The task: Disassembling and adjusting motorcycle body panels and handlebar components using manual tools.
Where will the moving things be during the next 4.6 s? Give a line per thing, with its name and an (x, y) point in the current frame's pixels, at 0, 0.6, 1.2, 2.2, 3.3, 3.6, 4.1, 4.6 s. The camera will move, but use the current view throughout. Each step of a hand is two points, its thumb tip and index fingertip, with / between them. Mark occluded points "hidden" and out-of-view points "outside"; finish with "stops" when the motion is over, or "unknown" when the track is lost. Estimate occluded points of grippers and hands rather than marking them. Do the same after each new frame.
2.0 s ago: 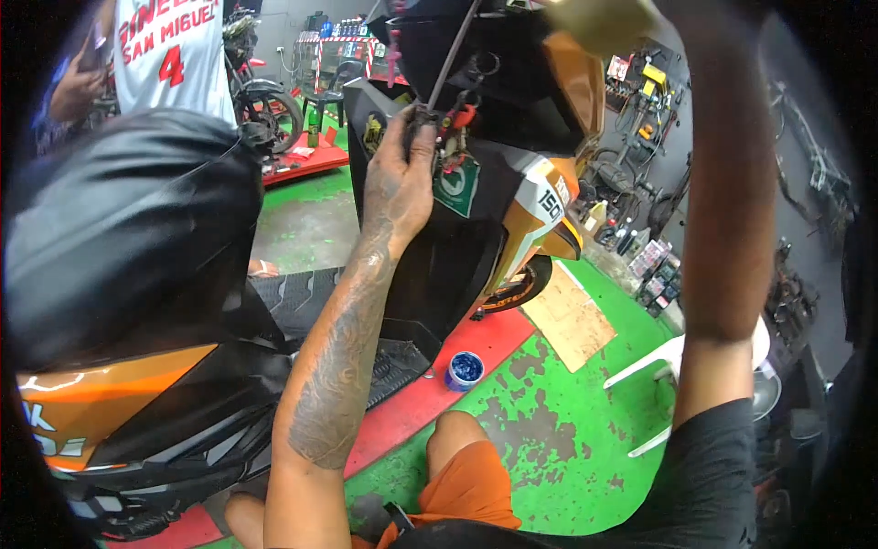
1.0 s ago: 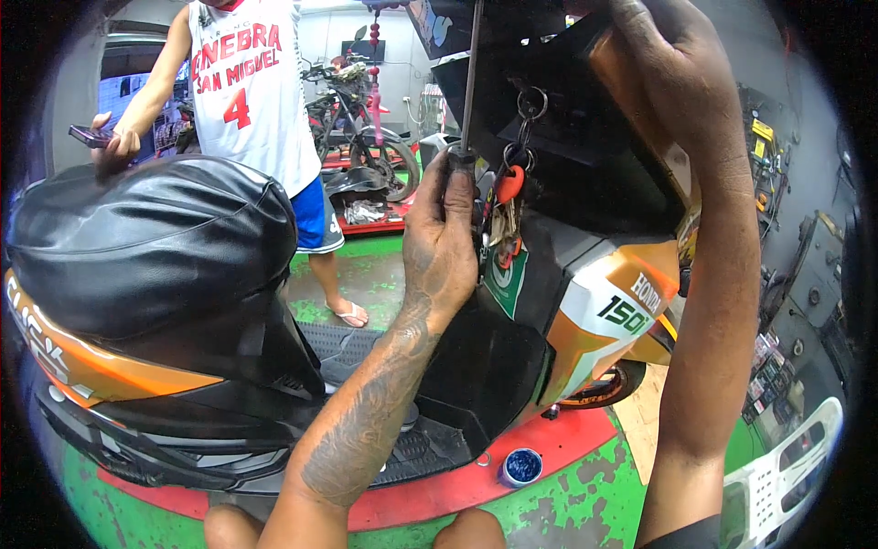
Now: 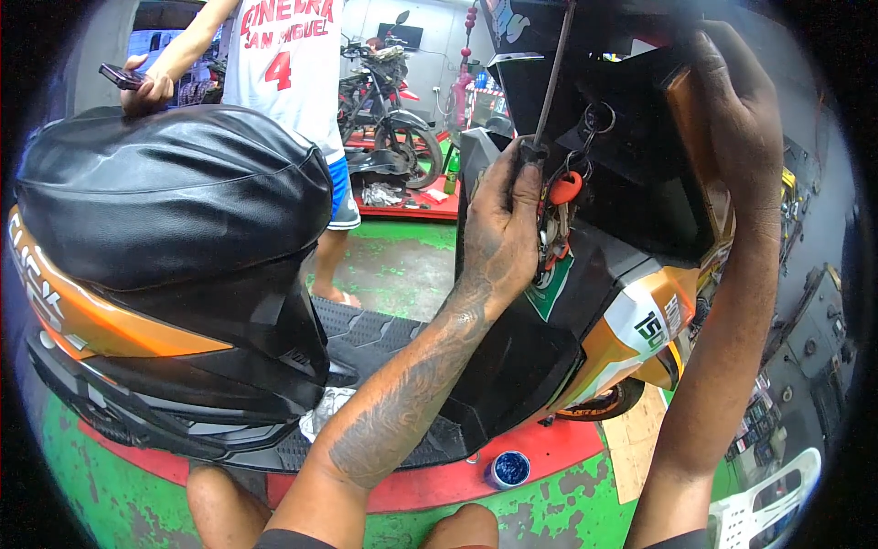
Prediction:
long black-handled screwdriver: (534, 148) (533, 153) (524, 144) (506, 121) (499, 87) (496, 83) (492, 152) (495, 171)
left hand: (533, 166)/(525, 146) (532, 167)/(531, 149) (506, 143)/(517, 134) (509, 112)/(515, 121) (537, 90)/(529, 85) (536, 93)/(526, 86) (536, 86)/(531, 74) (542, 66)/(540, 51)
right hand: (700, 47)/(688, 25) (695, 45)/(684, 24) (695, 37)/(684, 43) (690, 51)/(689, 40) (558, 28)/(568, 25) (557, 20)/(556, 20) (555, 25)/(558, 19) (550, 25)/(552, 20)

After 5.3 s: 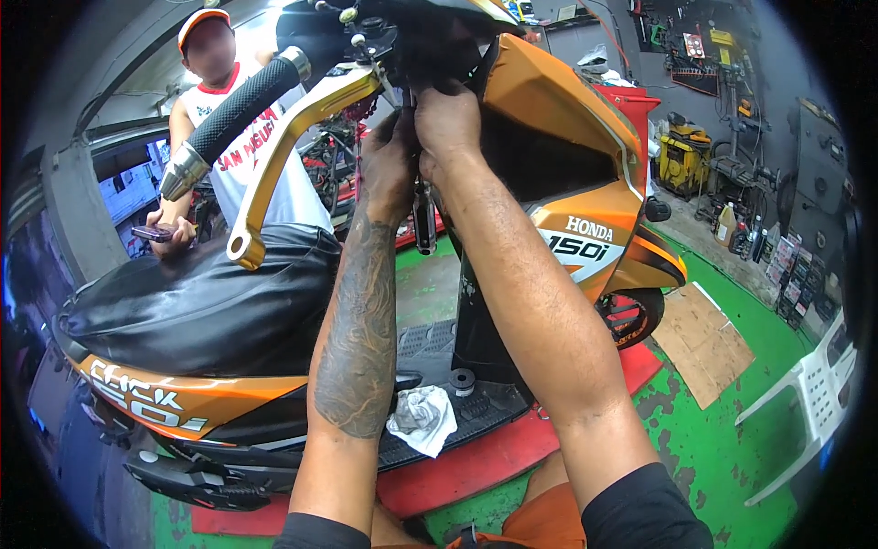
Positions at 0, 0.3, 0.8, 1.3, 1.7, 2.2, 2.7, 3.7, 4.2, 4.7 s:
long black-handled screwdriver: (421, 192) (403, 220) (390, 309) (397, 362) (402, 397) (401, 411) (410, 358) (388, 202) (406, 166) (408, 152)
scooter handlebar with orange and black cowl: (405, 27) (405, 27) (405, 27) hidden hidden hidden (384, 17) hidden hidden outside
left hand: (408, 114)/(419, 110) (391, 169)/(408, 173) (378, 274)/(393, 276) (377, 319)/(387, 320) (385, 366)/(399, 363) (391, 353)/(405, 362) (415, 355)/(413, 338) (408, 229)/(392, 210) (414, 171)/(404, 165) (415, 157)/(405, 143)
right hand: (415, 76)/(416, 73) (405, 71)/(417, 59) (414, 77)/(415, 69) (409, 244)/(397, 264) (496, 398)/(502, 394) (636, 269)/(633, 233) (189, 237)/(191, 168) unknown

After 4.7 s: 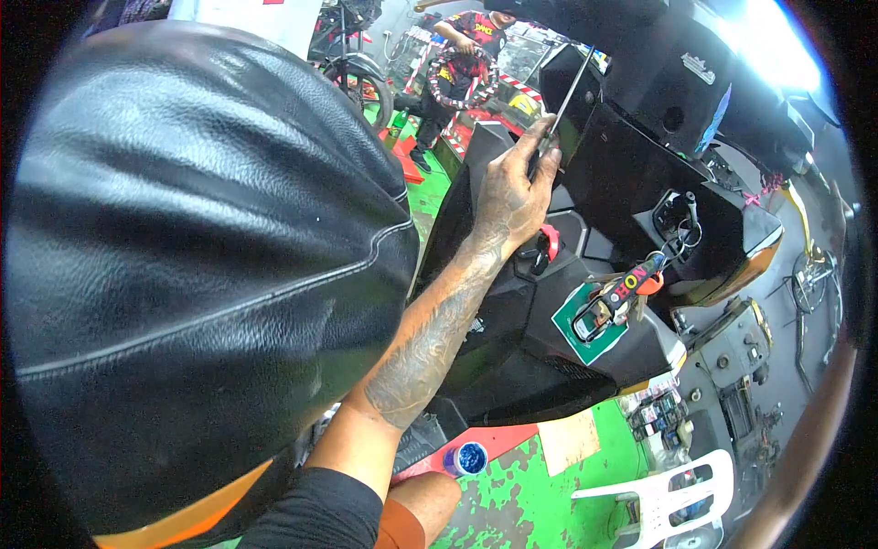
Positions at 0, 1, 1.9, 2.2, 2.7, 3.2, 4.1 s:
long black-handled screwdriver: (549, 135) (534, 127) (535, 134) (533, 137) (529, 139) (525, 146) (522, 156)
scooter handlebar with orange and black cowl: (700, 69) (700, 70) (660, 69) (644, 62) stops
left hand: (559, 152)/(550, 120) (541, 145)/(530, 115) (537, 136)/(538, 139) (524, 123)/(539, 146) (536, 98)/(544, 114) (547, 80)/(539, 89) (557, 47)/(548, 55)
right hand: (835, 192)/(833, 201) (821, 167)/(817, 187) (819, 170)/(815, 172) (817, 172)/(816, 178) (816, 170)/(815, 176) (813, 170)/(815, 180) (816, 170)/(816, 186)

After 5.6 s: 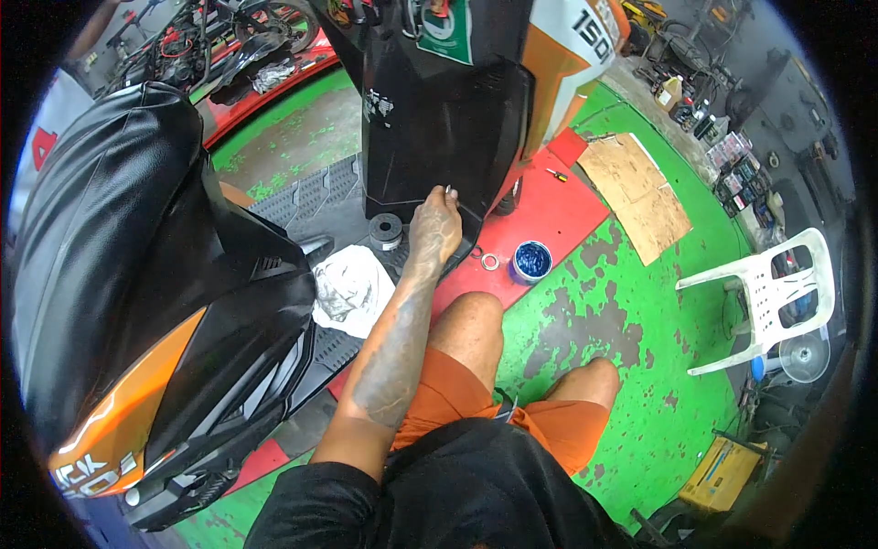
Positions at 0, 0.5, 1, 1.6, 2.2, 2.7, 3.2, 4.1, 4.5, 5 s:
long black-handled screwdriver: hidden (447, 237) (363, 241) hidden hidden hidden hidden hidden hidden hidden
left hand: (449, 190)/(447, 199) (426, 176)/(431, 189) (335, 164)/(322, 168) unknown

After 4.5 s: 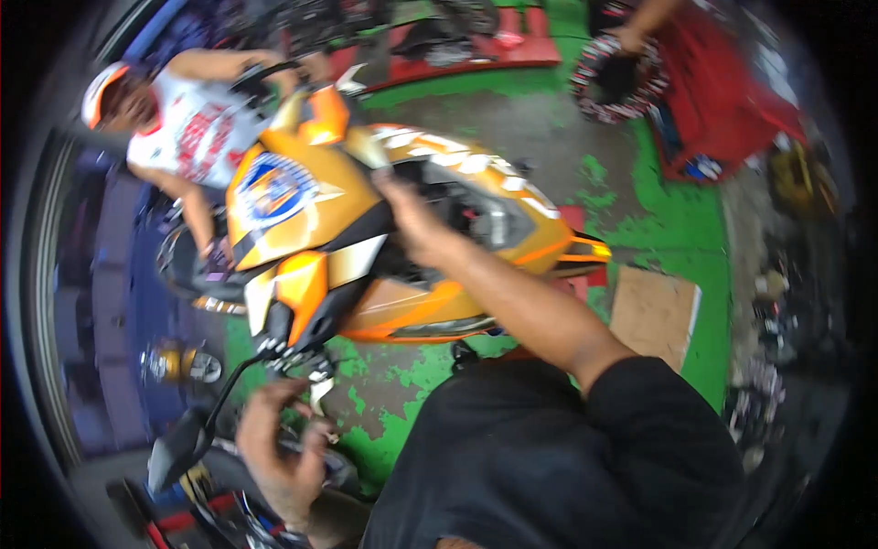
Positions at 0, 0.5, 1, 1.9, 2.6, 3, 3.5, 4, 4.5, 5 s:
scooter handlebar with orange and black cowl: (302, 206) (299, 205) (304, 199) (305, 197) (290, 213) (300, 205) (299, 206) (289, 214) (262, 244) (270, 245)
left hand: (317, 415)/(296, 382) (259, 258)/(225, 253) (268, 246)/(236, 251) (243, 222)/(236, 242) (261, 397)/(244, 383) (283, 328)/(249, 280) (272, 324)/(251, 272) (276, 321)/(249, 275) (269, 315)/(250, 275) (297, 345)/(277, 325)
right hand: (379, 173)/(365, 188) (390, 170)/(356, 189) (394, 167)/(359, 185) (393, 159)/(364, 173) (386, 168)/(359, 179) (398, 160)/(376, 174) (400, 161)/(379, 176) (378, 224)/(402, 181) (340, 346)/(295, 323) (341, 323)/(283, 317)

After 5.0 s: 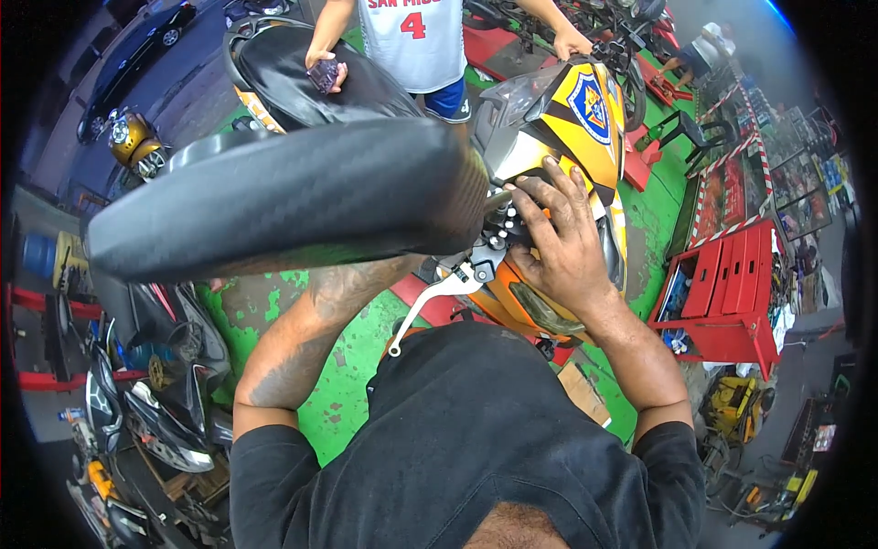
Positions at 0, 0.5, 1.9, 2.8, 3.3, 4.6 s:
scooter handlebar with orange and black cowl: (562, 135) (566, 133) (600, 137) (598, 139) (593, 135) (573, 122)
left hand: (435, 220)/(453, 185) (458, 227)/(457, 194) (471, 229)/(443, 172) (458, 218)/(440, 171) (467, 221)/(454, 175) (421, 256)/(382, 236)
right hand: (523, 242)/(508, 190) (529, 239)/(531, 212) (500, 221)/(497, 187) (520, 245)/(510, 211) (531, 238)/(528, 218) (604, 136)/(603, 143)

